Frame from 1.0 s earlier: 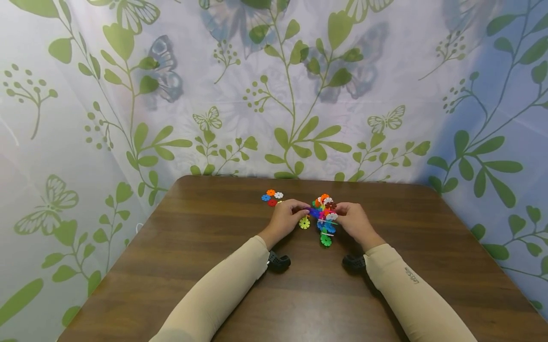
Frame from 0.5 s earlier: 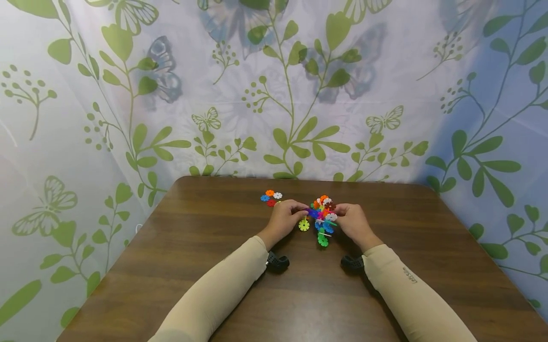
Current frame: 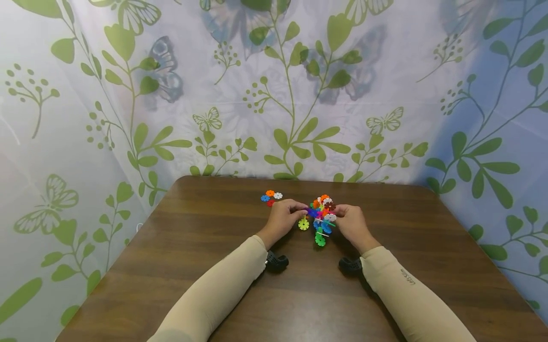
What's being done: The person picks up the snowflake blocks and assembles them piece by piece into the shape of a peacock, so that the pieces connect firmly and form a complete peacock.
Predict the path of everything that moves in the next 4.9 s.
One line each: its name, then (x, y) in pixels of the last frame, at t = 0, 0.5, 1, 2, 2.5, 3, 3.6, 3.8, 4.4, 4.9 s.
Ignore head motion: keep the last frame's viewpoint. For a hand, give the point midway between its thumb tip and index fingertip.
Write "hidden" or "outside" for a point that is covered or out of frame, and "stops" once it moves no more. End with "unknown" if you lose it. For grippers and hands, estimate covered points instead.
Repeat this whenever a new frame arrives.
multicolored snowflake block assembly: (321, 218) (320, 219) (321, 219) (324, 218) (327, 220) (330, 221) stops
left hand: (312, 211) (312, 212) (312, 209) (309, 209) (311, 208) (309, 208) (308, 208) (302, 207) (273, 203) (272, 205)
right hand: (335, 216) (335, 217) (335, 217) (345, 214) (351, 206) (352, 209) (355, 214) (358, 212) (334, 187) (282, 205)

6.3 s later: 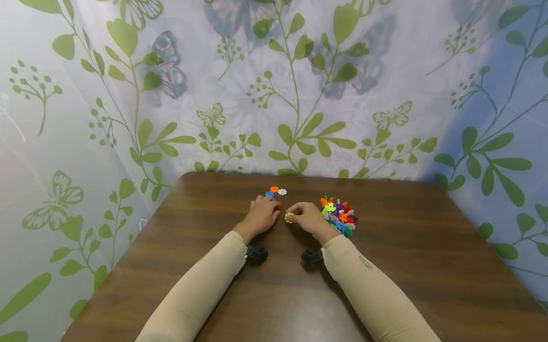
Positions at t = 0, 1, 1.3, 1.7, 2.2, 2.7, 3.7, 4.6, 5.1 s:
yellow snowflake block: (289, 218) (288, 209) (287, 207) (287, 209) (287, 211) (287, 212) (288, 213) (288, 206) (287, 207)
red snowflake block: (279, 207) (281, 206) (280, 203) (281, 206) (282, 207) (285, 206) (291, 209) (296, 204) (295, 205)
blue snowflake block: (269, 194) (269, 194) (269, 194) (269, 194) (269, 194) (269, 194) (271, 207) (281, 206) (280, 207)
right hand: (290, 216) (294, 207) (292, 206) (291, 208) (289, 208) (291, 209) stops

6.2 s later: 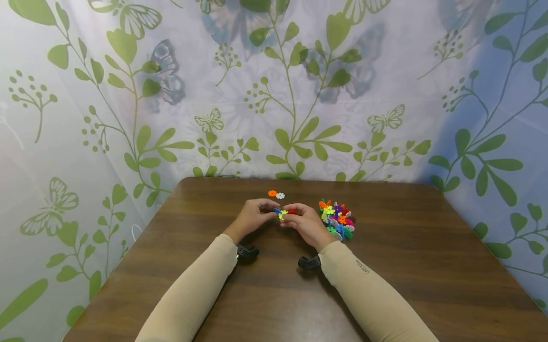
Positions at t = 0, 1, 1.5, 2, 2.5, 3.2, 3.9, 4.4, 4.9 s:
yellow snowflake block: (283, 215) (287, 214) (287, 214) (284, 215) (282, 212) (282, 211) (279, 209) (273, 209) (266, 209)
red snowflake block: (292, 212) (296, 212) (297, 212) (295, 211) (293, 209) (292, 209) (288, 209) (280, 212) (269, 201)
white snowflake block: (280, 196) (277, 204) (276, 207) (275, 217) (276, 214) (276, 214) (273, 213) (269, 225) (265, 217)
left hand: (282, 211) (285, 198) (286, 210) (282, 219) (282, 215) (281, 217) (279, 211) (283, 212) (271, 200)

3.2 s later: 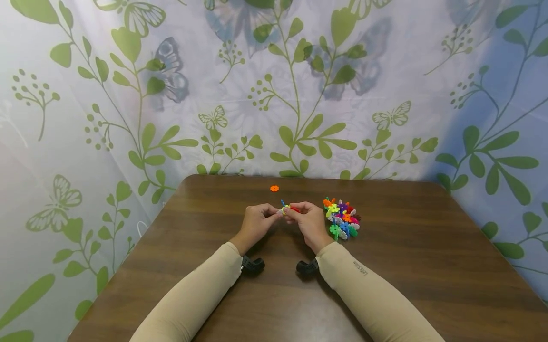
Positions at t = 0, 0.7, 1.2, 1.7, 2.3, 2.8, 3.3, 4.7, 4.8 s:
yellow snowflake block: (286, 209) (283, 207) (276, 207) (270, 207) hidden hidden hidden hidden hidden
red snowflake block: (295, 207) (292, 207) (283, 210) (272, 199) (268, 200) (268, 200) (272, 203) (280, 210) (280, 211)
white snowflake block: (280, 212) (277, 211) (273, 223) (269, 215) (267, 215) (267, 215) (269, 218) (276, 224) (275, 226)
orange snowflake block: (275, 188) (275, 188) (275, 188) (275, 188) (275, 195) (275, 200) (284, 211) (285, 214) (284, 215)
left hand: (285, 215) (282, 209) (286, 210) (274, 198) (269, 197) (270, 198) (273, 201) (283, 210) (283, 211)
right hand: (290, 207) (289, 207) (282, 212) (283, 203) (272, 193) (279, 203) (287, 205) (290, 210) (291, 212)

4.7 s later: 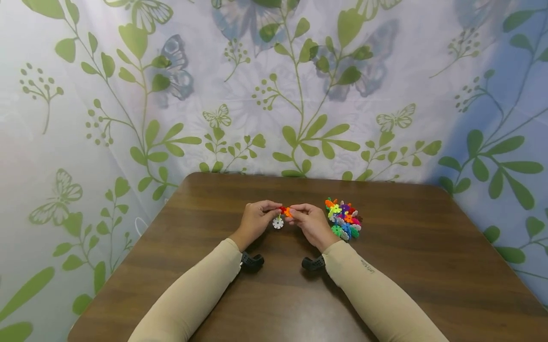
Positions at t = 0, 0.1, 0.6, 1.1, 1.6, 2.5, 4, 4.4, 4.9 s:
multicolored snowflake block assembly: (343, 219) (343, 219) (343, 219) (343, 219) (341, 221) (335, 220) (336, 227) (336, 226) (330, 223)
right hand: (293, 210) (293, 211) (293, 211) (299, 213) (344, 202) (345, 210) (343, 225) (342, 224) (333, 219)

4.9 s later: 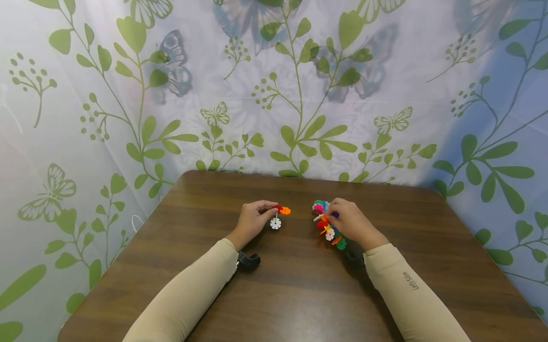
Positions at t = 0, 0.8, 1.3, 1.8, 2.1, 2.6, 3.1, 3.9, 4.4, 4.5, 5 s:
multicolored snowflake block assembly: (327, 223) (325, 222) (319, 218) (313, 219) stops
yellow snowflake block: (277, 216) (278, 216) (289, 221) (291, 222) (291, 222) (289, 221) (289, 221) (290, 220) (292, 222) (291, 222) (294, 229)
red snowflake block: (279, 207) (282, 208) (291, 212) (293, 214) (293, 213) (292, 212) (292, 213) (292, 212) (294, 213) (294, 213) (294, 221)
white snowflake block: (276, 223) (277, 224) (288, 229) (291, 231) (290, 230) (289, 228) (288, 229) (289, 228) (291, 230) (291, 230) (295, 237)
orange snowflake block: (285, 210) (288, 211) (298, 216) (299, 217) (299, 216) (298, 215) (298, 215) (298, 214) (300, 215) (300, 216) (302, 221)
left hand: (282, 208) (284, 209) (294, 214) (295, 215) (295, 214) (295, 214) (296, 214) (296, 213) (296, 215) (297, 216) (292, 209)
right hand: (330, 219) (331, 215) (327, 211) (321, 213) (320, 214) (317, 214) stops

